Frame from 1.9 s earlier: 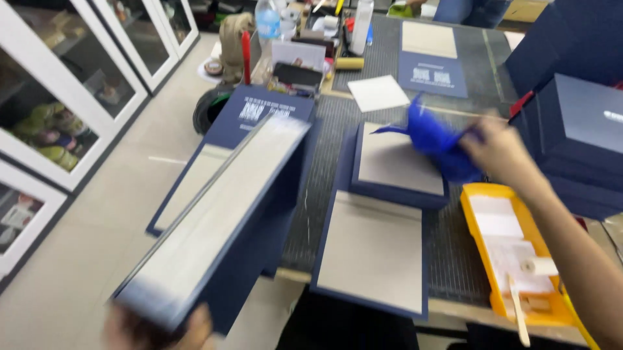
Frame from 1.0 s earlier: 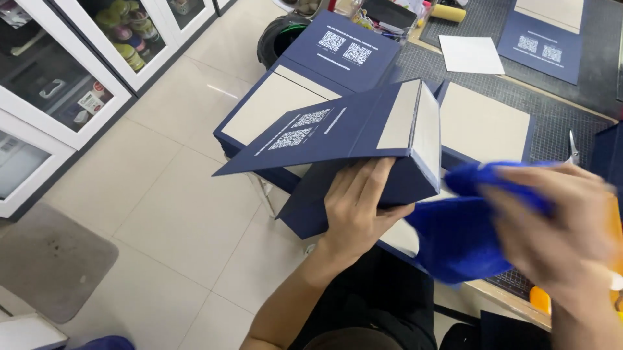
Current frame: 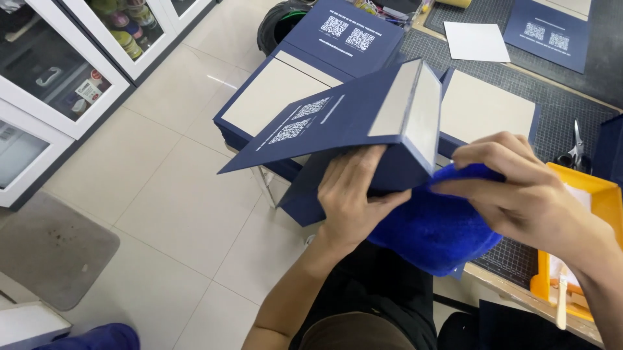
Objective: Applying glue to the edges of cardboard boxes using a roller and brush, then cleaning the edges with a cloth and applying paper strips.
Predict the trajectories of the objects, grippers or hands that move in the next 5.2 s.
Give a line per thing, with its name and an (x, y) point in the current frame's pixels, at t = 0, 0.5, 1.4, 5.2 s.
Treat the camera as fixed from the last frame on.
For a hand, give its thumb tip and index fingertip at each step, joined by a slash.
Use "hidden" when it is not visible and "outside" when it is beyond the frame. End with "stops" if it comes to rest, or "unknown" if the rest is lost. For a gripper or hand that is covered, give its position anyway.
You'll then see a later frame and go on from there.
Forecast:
navy cardboard box with QR-code flap and glued side: (355, 136) (348, 134) (373, 130) hidden
blue cleaning cloth: (438, 222) (463, 212) (479, 201) (540, 217)
left hand: (415, 188)/(380, 147) (415, 175)/(372, 136) (449, 152)/(408, 124) unknown
right hand: (472, 183)/(440, 182) (506, 174)/(514, 146) (446, 175)/(446, 142) (544, 214)/(549, 203)

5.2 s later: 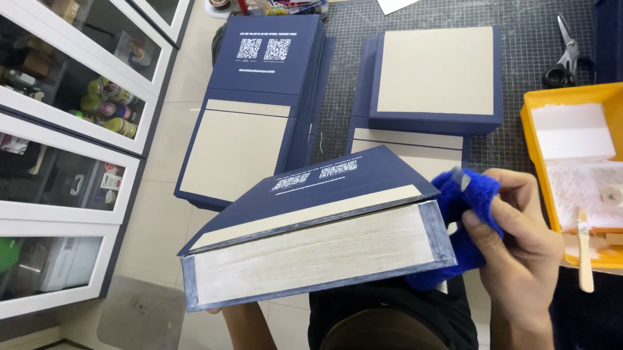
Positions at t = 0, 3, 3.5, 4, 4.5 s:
navy cardboard box with QR-code flap and glued side: hidden hidden (303, 193) (365, 159) (366, 164)
blue cleaning cloth: (459, 222) (451, 230) (461, 227) (473, 183) (502, 187)
right hand: (465, 216)/(464, 202) (467, 224)/(459, 225) (507, 215)/(503, 216) (481, 177)/(502, 134) (522, 174)/(549, 197)

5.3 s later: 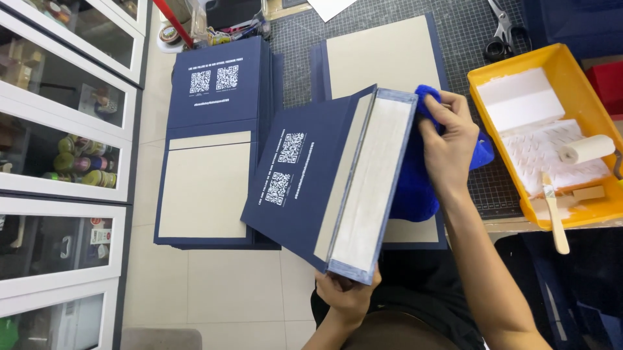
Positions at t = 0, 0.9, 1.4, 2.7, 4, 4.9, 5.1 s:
navy cardboard box with QR-code flap and glued side: (341, 180) (338, 174) (341, 169) (316, 192) (302, 181) (318, 181) (319, 183)
blue cleaning cloth: (428, 160) (429, 175) (439, 210) (432, 228) (398, 239) (385, 248) (381, 237)
left hand: (371, 258)/(317, 277) (386, 254)/(336, 241) (403, 251)/(335, 236) (330, 261)/(284, 241) (341, 257)/(299, 240) (371, 257)/(322, 241) (372, 250)/(327, 241)
right hand: (423, 117)/(419, 91) (416, 159)/(412, 143) (408, 233)/(404, 229) (424, 233)/(444, 194) (406, 231)/(420, 237) (377, 257)/(369, 263) (377, 242)/(369, 250)

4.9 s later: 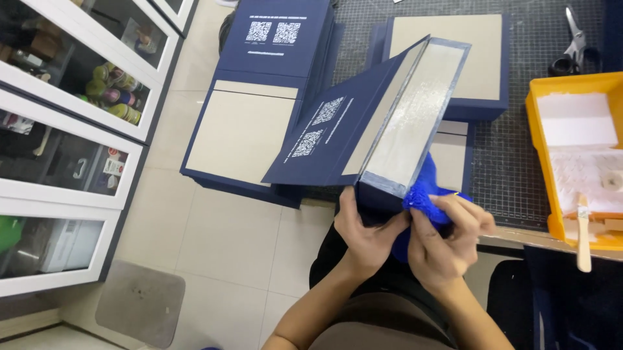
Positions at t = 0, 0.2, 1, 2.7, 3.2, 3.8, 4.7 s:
navy cardboard box with QR-code flap and glued side: (378, 124) (377, 126) (371, 151) (357, 164) (368, 164) (382, 167) (382, 166)
blue cleaning cloth: (426, 202) (425, 195) (468, 163) (561, 19) stops
left hand: (410, 207)/(365, 184) (412, 202)/(370, 185) (403, 243)/(364, 228) (353, 258)/(330, 224) (329, 208)/(346, 196) (336, 191)/(352, 179) (337, 191)/(355, 179)
right hand: (419, 207)/(412, 208) (420, 194)/(411, 200) (470, 110)/(471, 84) unknown

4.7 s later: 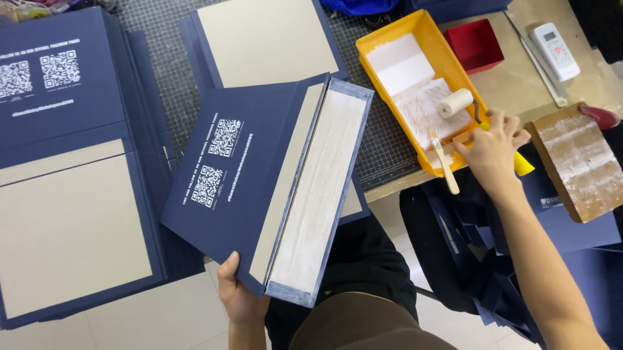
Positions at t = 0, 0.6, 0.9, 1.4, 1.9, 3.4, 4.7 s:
navy cardboard box with QR-code flap and glued side: (268, 187) (270, 186) (269, 186) (270, 187) (291, 186) stops
small white paper strip: hidden hidden hidden (472, 127) (462, 138) (499, 155) (483, 137)
left hand: (231, 253)/(245, 222) (231, 253)/(244, 223) (231, 253)/(246, 223) (225, 256)/(246, 224) (351, 327)/(340, 320) (491, 152)/(490, 147) (468, 147)/(472, 138)
right hand: (454, 143)/(467, 146) (478, 143)/(476, 148) (489, 144)/(483, 151) (484, 129)/(486, 131) (471, 149)/(472, 151) (380, 8)/outside (521, 136)/(514, 120)

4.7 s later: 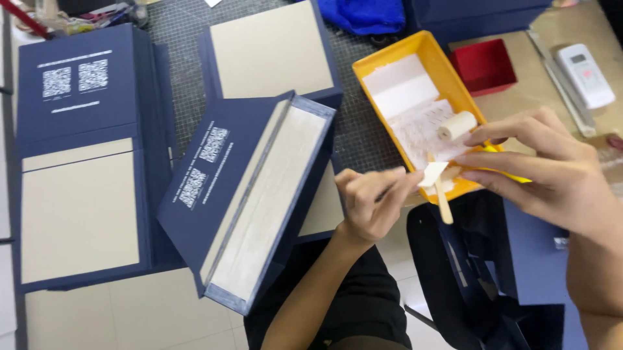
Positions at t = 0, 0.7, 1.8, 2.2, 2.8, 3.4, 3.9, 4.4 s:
navy cardboard box with QR-code flap and glued side: (248, 194) (248, 194) (248, 194) (248, 194) (248, 194) (248, 194) (237, 210) (248, 213)
small white paper strip: (433, 174) (534, 162) (535, 226) (525, 234) (571, 220) (277, 278) (202, 296) (310, 237)
left hand: (423, 183)/(417, 175) (485, 173)/(517, 142) (382, 27)/(367, 14) (369, 20)/(376, 23) (397, 11)/outside (302, 345)/(312, 338) (228, 336)/(188, 319) (205, 327)/(212, 314)
right hand: (470, 178)/(461, 160) (535, 175)/(538, 165) (542, 234)/(543, 240) (524, 232)/(512, 239) (572, 228)/(582, 236) (279, 271)/(276, 263) (199, 292)/(201, 289) (296, 236)/(313, 219)

